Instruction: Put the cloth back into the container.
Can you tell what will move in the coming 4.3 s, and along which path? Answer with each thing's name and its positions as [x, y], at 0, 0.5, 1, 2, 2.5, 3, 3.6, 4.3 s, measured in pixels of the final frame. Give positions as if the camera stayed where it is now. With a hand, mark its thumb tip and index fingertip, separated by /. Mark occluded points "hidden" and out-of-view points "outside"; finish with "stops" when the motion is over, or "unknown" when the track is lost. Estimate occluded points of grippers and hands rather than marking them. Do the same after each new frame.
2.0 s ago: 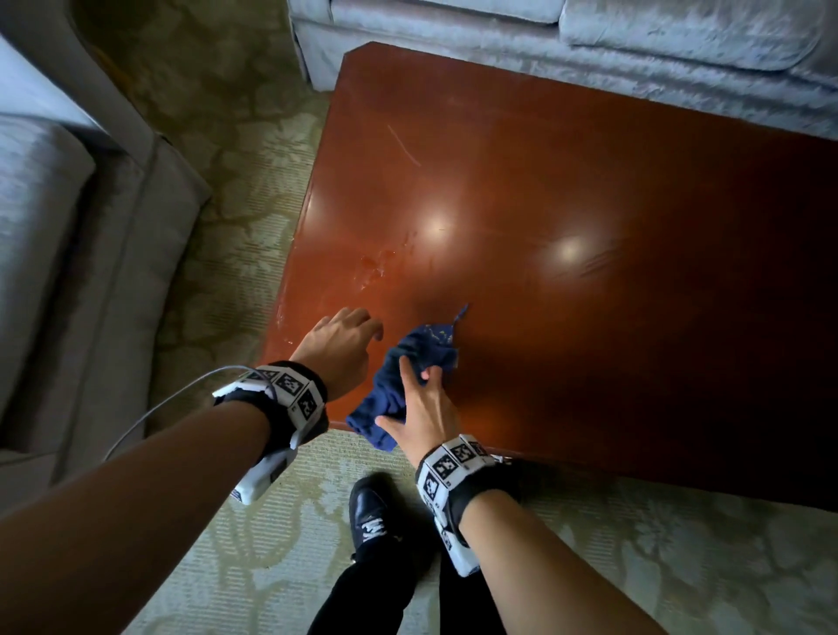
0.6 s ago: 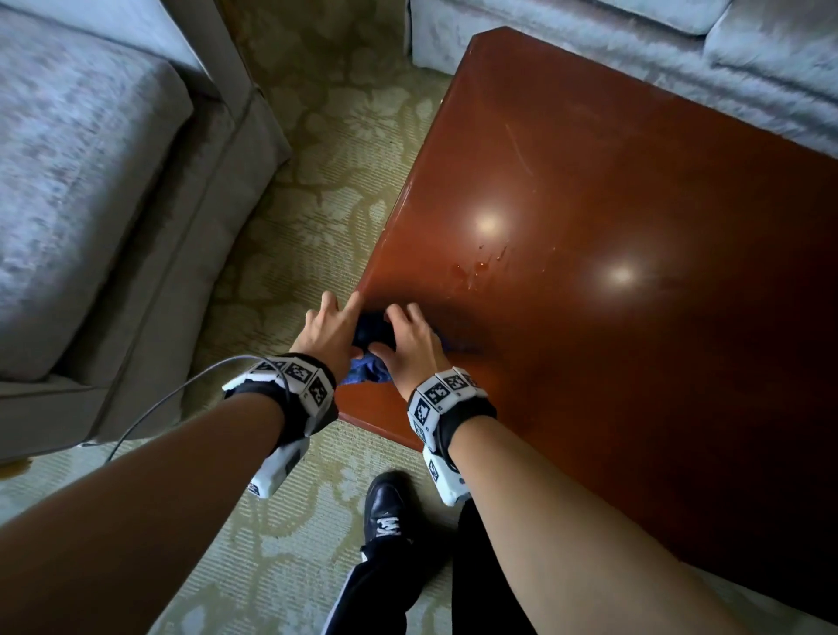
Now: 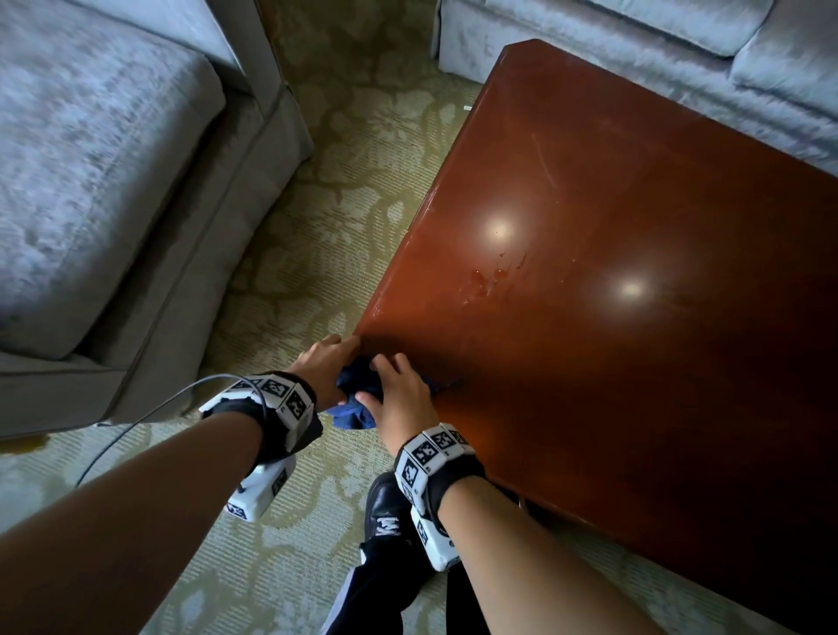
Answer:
dark blue cloth: [360, 393] [404, 340] [420, 328] [464, 239] [448, 229] [488, 152] [521, 72] [548, 71]
left hand: [344, 400]/[351, 360] [385, 341]/[393, 297] [414, 348]/[416, 299] [444, 251]/[451, 227] [420, 236]/[437, 214] [454, 152]/[476, 129] [475, 95]/[506, 58] [524, 85]/[543, 71]
right hand: [362, 391]/[372, 371] [407, 334]/[421, 321] [431, 326]/[443, 314] [454, 241]/[480, 227] [449, 229]/[466, 208] [488, 150]/[507, 141] [514, 85]/[543, 60] [552, 92]/[565, 63]

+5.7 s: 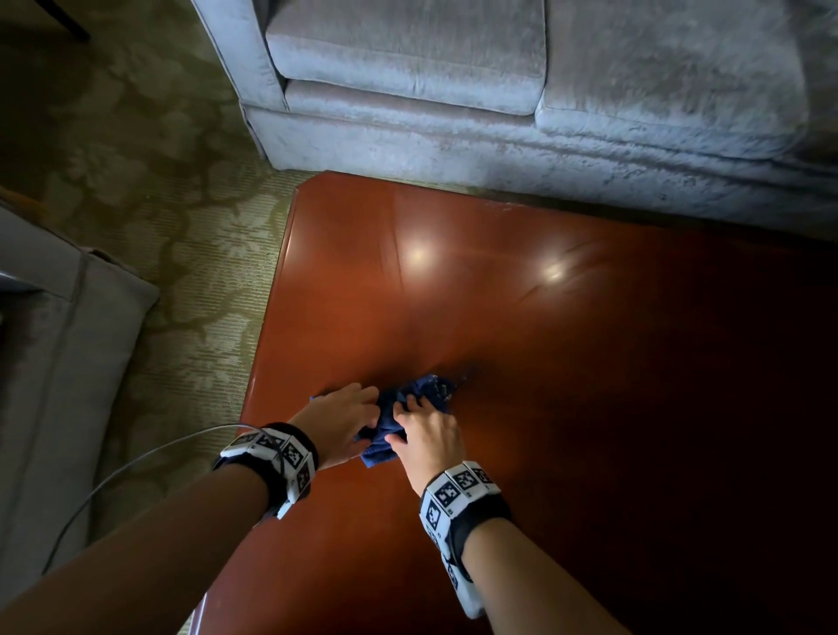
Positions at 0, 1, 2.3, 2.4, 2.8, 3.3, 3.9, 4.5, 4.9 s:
dark blue cloth: [395, 412] [406, 329] [474, 220] [515, 226] [461, 221] [521, 223] [427, 212] [396, 231] [329, 296]
left hand: [377, 438]/[374, 427] [372, 362]/[379, 354] [392, 243]/[414, 212] [411, 244]/[432, 217] [416, 235]/[432, 209] [414, 251]/[428, 224] [384, 236]/[402, 199] [329, 243]/[343, 201] [308, 268]/[328, 232]
right hand: [386, 448]/[396, 421] [415, 340]/[422, 311] [470, 216]/[481, 186] [517, 219]/[531, 197] [456, 220]/[460, 199] [524, 215]/[535, 204] [434, 200]/[433, 182] [387, 243]/[382, 209] [311, 318]/[306, 274]

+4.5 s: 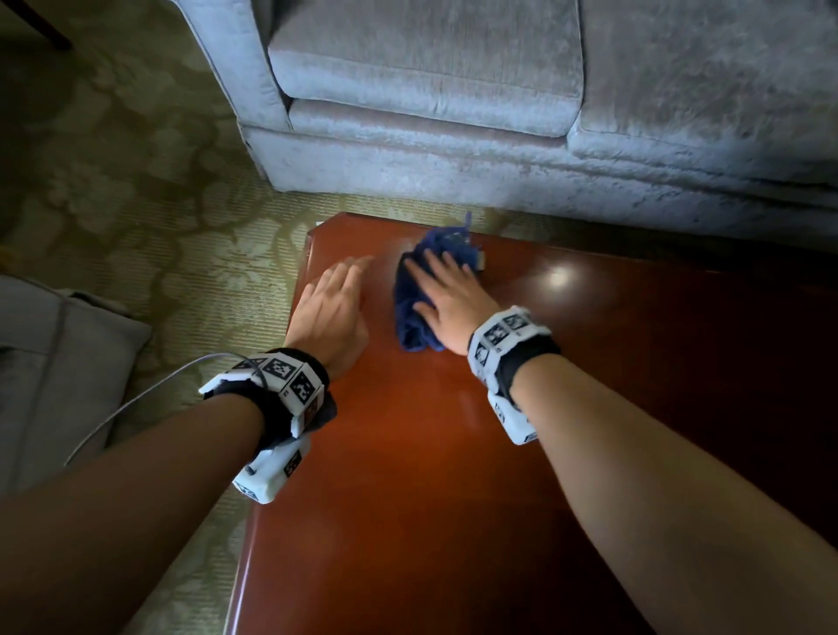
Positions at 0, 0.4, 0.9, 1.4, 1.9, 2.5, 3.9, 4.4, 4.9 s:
dark blue cloth: [427, 285] [349, 367] [489, 335] [704, 301] [579, 285] [703, 290] [518, 369] [432, 540] outside
left hand: [351, 311]/[367, 257] [327, 344]/[350, 298] [469, 368]/[484, 309] [600, 360]/[612, 318] [570, 348]/[587, 303] [621, 332]/[641, 293] [514, 395]/[505, 350] [418, 582]/[410, 531] outside
right hand: [417, 301]/[410, 260] [328, 395]/[322, 341] [482, 353]/[467, 305] [702, 302]/[703, 263] [583, 287]/[572, 248] [712, 282]/[710, 255] [542, 397]/[512, 360] [460, 572]/[422, 537] outside

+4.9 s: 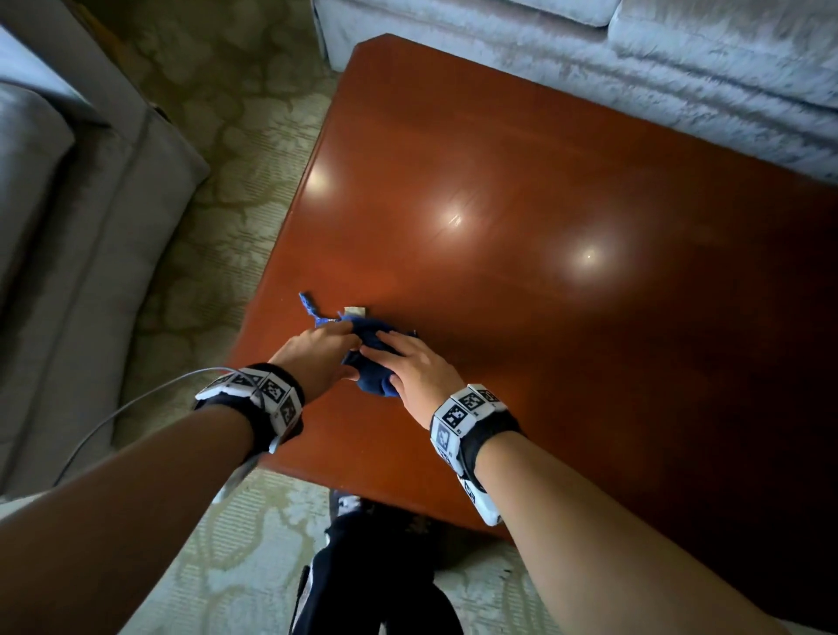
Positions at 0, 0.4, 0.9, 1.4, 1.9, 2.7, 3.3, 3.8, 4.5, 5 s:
dark blue cloth: [371, 352] [317, 428] [354, 443] [503, 461] [571, 439] [656, 293] [744, 220] outside [735, 164] [829, 188]
left hand: [357, 374]/[359, 346] [300, 447]/[308, 421] [322, 457]/[344, 426] [483, 472]/[496, 440] [553, 455]/[554, 424] [639, 307]/[643, 286] [731, 247]/[744, 212] outside [742, 182]/[749, 139] [821, 212]/outside
right hand: [396, 371]/[364, 344] [339, 449]/[309, 421] [366, 468]/[349, 435] [520, 490]/[504, 452] [593, 466]/[573, 431] [672, 317]/[658, 283] [749, 246]/[742, 209] outside [722, 181]/[719, 150] [811, 204]/[826, 168]

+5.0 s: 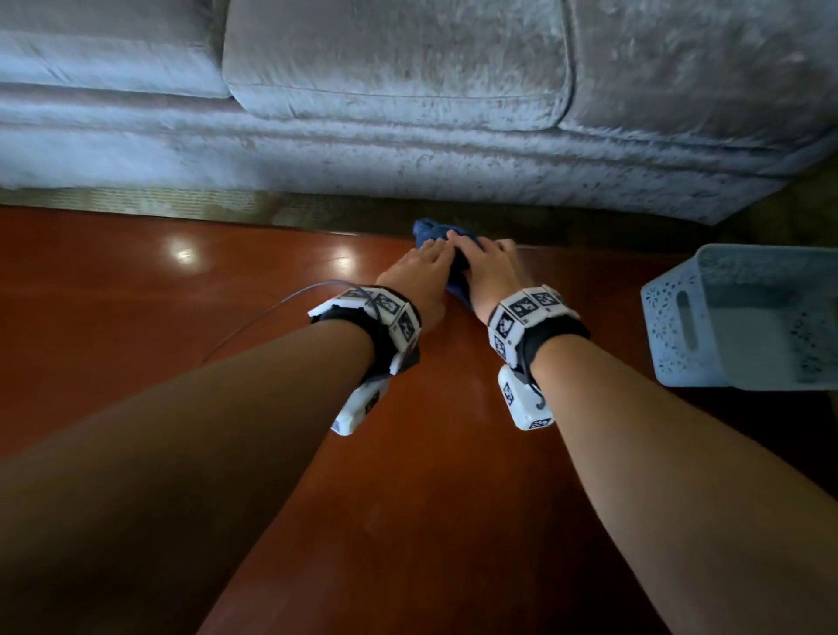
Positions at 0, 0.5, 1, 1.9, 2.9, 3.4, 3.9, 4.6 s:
dark blue cloth: [452, 258] [364, 265] [97, 314] [338, 363] outside outside outside outside
left hand: [437, 295]/[449, 234] [342, 292]/[361, 254] [74, 355]/[84, 338] [305, 419]/[340, 372] outside outside outside outside
right hand: [448, 277]/[454, 229] [373, 283]/[366, 240] [129, 368]/[102, 319] [360, 391]/[343, 350] outside outside outside outside

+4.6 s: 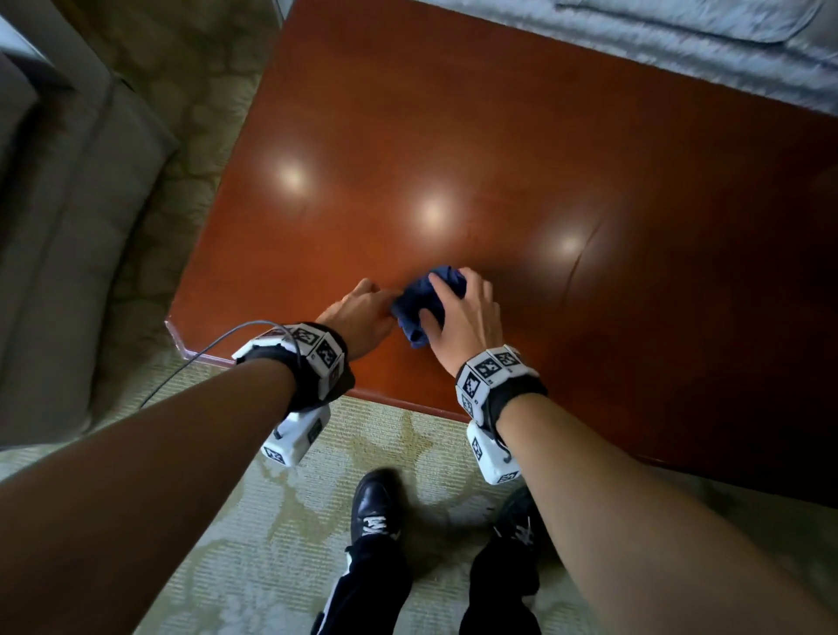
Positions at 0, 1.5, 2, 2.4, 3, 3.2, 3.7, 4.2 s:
dark blue cloth: [426, 304] [594, 393] [598, 396] [447, 343] [370, 350] [399, 371] [600, 419] [718, 445]
left hand: [393, 319]/[401, 293] [587, 387]/[591, 368] [589, 392]/[585, 372] [435, 349]/[433, 335] [359, 350]/[364, 341] [391, 374]/[389, 367] [614, 448]/[606, 433] [718, 463]/[708, 441]
right hand: [425, 311]/[436, 276] [603, 411]/[604, 371] [607, 417]/[605, 367] [448, 367]/[452, 322] [357, 392]/[357, 347] [391, 413]/[386, 371] [598, 450]/[581, 409] [718, 474]/[703, 432]

